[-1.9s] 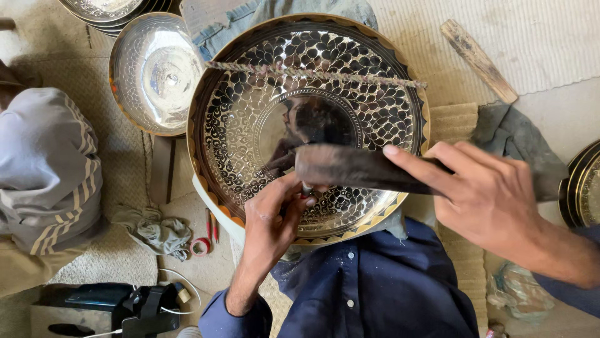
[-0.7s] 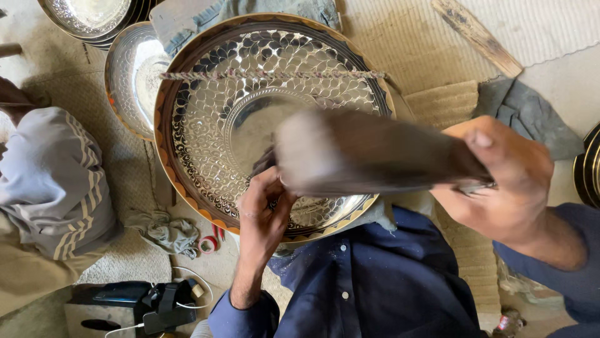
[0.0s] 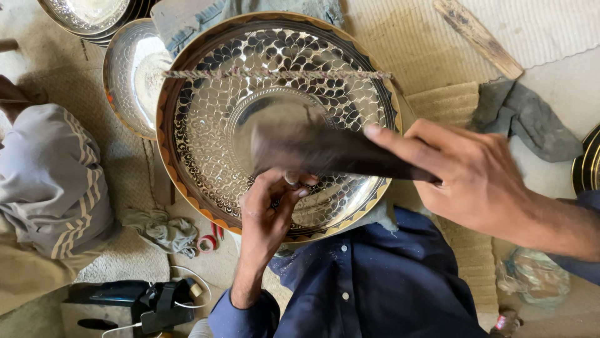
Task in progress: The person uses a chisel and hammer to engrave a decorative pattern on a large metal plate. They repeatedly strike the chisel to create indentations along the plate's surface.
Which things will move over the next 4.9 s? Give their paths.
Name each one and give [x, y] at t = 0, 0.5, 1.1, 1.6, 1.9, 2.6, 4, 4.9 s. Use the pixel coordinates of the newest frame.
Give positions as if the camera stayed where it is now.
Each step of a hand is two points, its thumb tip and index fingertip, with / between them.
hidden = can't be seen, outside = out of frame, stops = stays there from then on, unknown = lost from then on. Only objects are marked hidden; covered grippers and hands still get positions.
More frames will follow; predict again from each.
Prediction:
dark wooden mallet bar: [370, 156] [379, 155] [382, 140] [371, 156] [478, 205] [500, 264] [445, 201] [423, 208]
small metal chisel with red tape: [292, 181] [293, 186] [285, 184] [281, 183] [308, 177] [340, 207] [342, 199] [342, 201]
left hand: [298, 190]/[292, 176] [303, 188]/[292, 184] [294, 190]/[286, 176] [293, 189]/[277, 173] [311, 188]/[317, 164] [322, 207]/[360, 205] [321, 196]/[356, 196] [319, 197]/[359, 201]
right hand: [418, 155]/[383, 130] [423, 152]/[375, 139] [421, 160]/[404, 119] [426, 163]/[387, 133] [413, 207]/[439, 181] [423, 227]/[449, 226] [431, 209]/[454, 186] [444, 215]/[462, 199]

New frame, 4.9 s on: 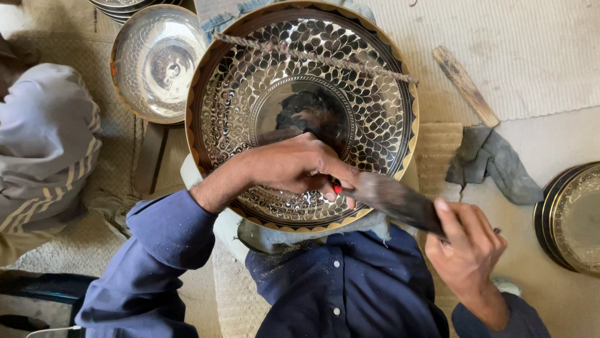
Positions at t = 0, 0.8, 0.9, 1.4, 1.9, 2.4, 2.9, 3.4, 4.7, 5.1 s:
dark wooden mallet bar: [417, 208] [452, 163] [457, 154] [403, 131] [406, 120] [404, 116] [386, 104] [405, 115] [416, 116] [405, 112]
small metal chisel with red tape: [344, 191] [311, 141] [317, 148] [325, 159] [327, 158] stops
left hand: [320, 185]/[362, 190] [329, 154]/[310, 126] [331, 162]/[311, 137] [332, 161]/[318, 137] [334, 163]/[329, 148] [332, 161]/[331, 141] [329, 162]/[333, 141] [330, 161]/[330, 148] [333, 168]/[333, 144] [333, 166]/[333, 143]
right hand: [434, 220]/[457, 199] [417, 197]/[441, 182] [429, 190]/[455, 166] [444, 145]/[428, 97] [452, 114]/[400, 101] [438, 117]/[392, 81] [440, 109]/[386, 91] [442, 117]/[391, 82] [445, 120]/[421, 102] [447, 132]/[404, 102]

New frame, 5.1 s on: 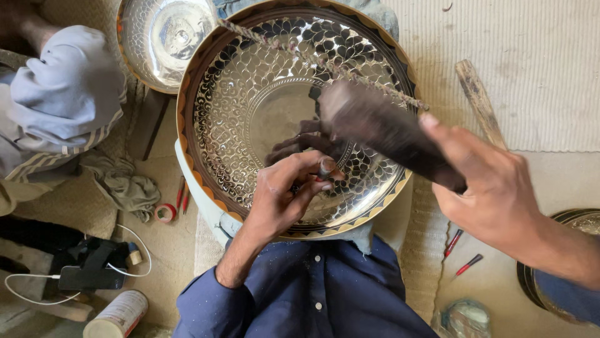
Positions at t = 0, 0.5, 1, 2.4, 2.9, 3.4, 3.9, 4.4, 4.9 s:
dark wooden mallet bar: [408, 141] [421, 160] [408, 138] [401, 143] [409, 161] [412, 138] [419, 163] [410, 159] [433, 183]
small metal chisel with red tape: [323, 171] [322, 177] [325, 174] [320, 173] [318, 177] [321, 178] [319, 180] [315, 179] [280, 178]
left hand: [324, 182]/[328, 160] [324, 184]/[333, 166] [320, 181]/[328, 161] [316, 183]/[324, 161] [316, 186]/[329, 164] [313, 184]/[325, 163] [314, 185]/[327, 168] [318, 183]/[323, 161] [299, 189]/[279, 166]
right hand: [446, 169]/[409, 134] [447, 169]/[418, 128] [453, 165]/[412, 131] [438, 164]/[402, 135] [441, 173]/[412, 129] [453, 174]/[413, 131] [449, 173]/[417, 130] [443, 165]/[403, 135] [416, 195]/[439, 169]

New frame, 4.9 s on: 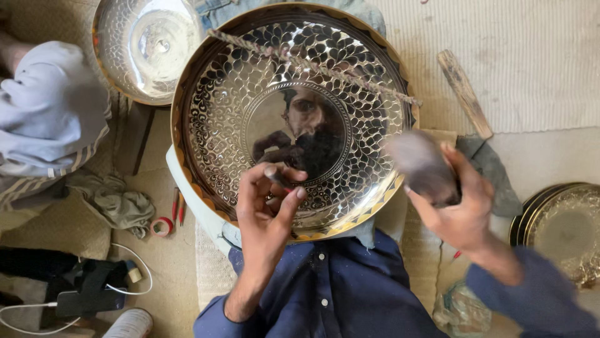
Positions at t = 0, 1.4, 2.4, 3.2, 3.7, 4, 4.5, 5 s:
dark wooden mallet bar: [429, 174] [359, 124] [361, 140] [364, 146] [398, 165] [376, 108] [406, 177] [369, 156]
small metal chisel with red tape: [280, 180] [282, 189] [283, 187] [285, 187] [279, 187] [285, 188] stops
left hand: [300, 190]/[279, 168] [296, 200]/[277, 172] [296, 200]/[280, 172] [297, 200]/[283, 170] [290, 198]/[272, 170] [294, 201]/[284, 174] stops
right hand: [413, 187]/[434, 161] [400, 170]/[370, 88] [409, 173]/[353, 104] [424, 183]/[362, 116] [430, 183]/[365, 138] [391, 173]/[401, 82] [426, 187]/[355, 139] [415, 185]/[368, 130]

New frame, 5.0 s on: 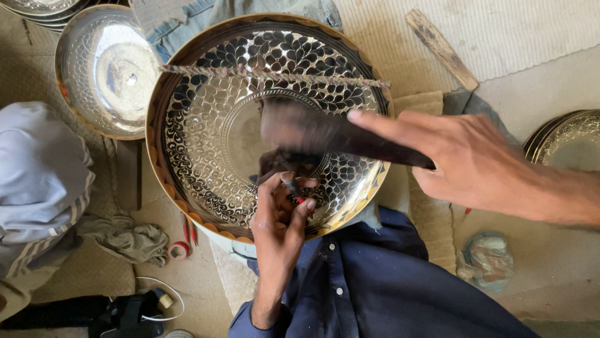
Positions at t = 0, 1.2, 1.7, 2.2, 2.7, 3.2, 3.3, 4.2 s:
dark wooden mallet bar: [366, 139] [402, 149] [375, 148] [386, 153] [367, 140] [397, 152] [397, 153] [366, 131]
right hand: [419, 154]/[358, 115] [435, 152]/[355, 135] [425, 148]/[358, 123] [417, 157]/[356, 125] [405, 152]/[358, 116] [427, 153]/[355, 132] [427, 152]/[362, 123] [410, 143]/[383, 99]

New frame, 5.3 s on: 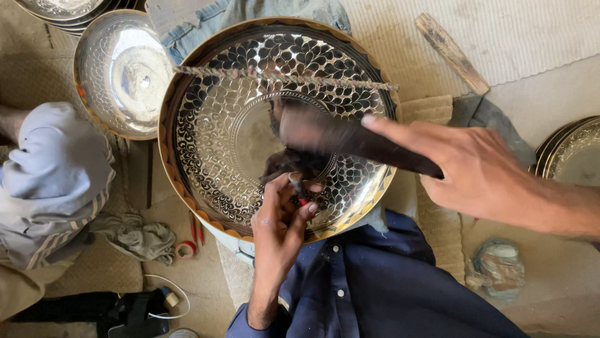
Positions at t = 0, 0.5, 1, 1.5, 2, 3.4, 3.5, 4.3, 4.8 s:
dark wooden mallet bar: [375, 144] [419, 157] [373, 141] [371, 134] [473, 153] [443, 197] [495, 193] [459, 179] [484, 162]
small metal chisel with red tape: [300, 191] [302, 195] [299, 190] [298, 192] [295, 193] [365, 204] stops
left hand: [312, 204]/[296, 175] [311, 206]/[298, 178] [308, 204]/[297, 176] [309, 204]/[296, 179] [308, 205]/[296, 175] [356, 217]/[384, 194] [356, 219]/[383, 195] [358, 219]/[383, 195] [355, 214]/[385, 193]
right hand: [430, 166]/[371, 119] [446, 157]/[360, 139] [435, 163]/[366, 116] [418, 156]/[371, 103] [418, 176]/[438, 149] [455, 217]/[472, 191] [458, 217]/[499, 186] [468, 201]/[475, 168] [464, 200]/[469, 158]

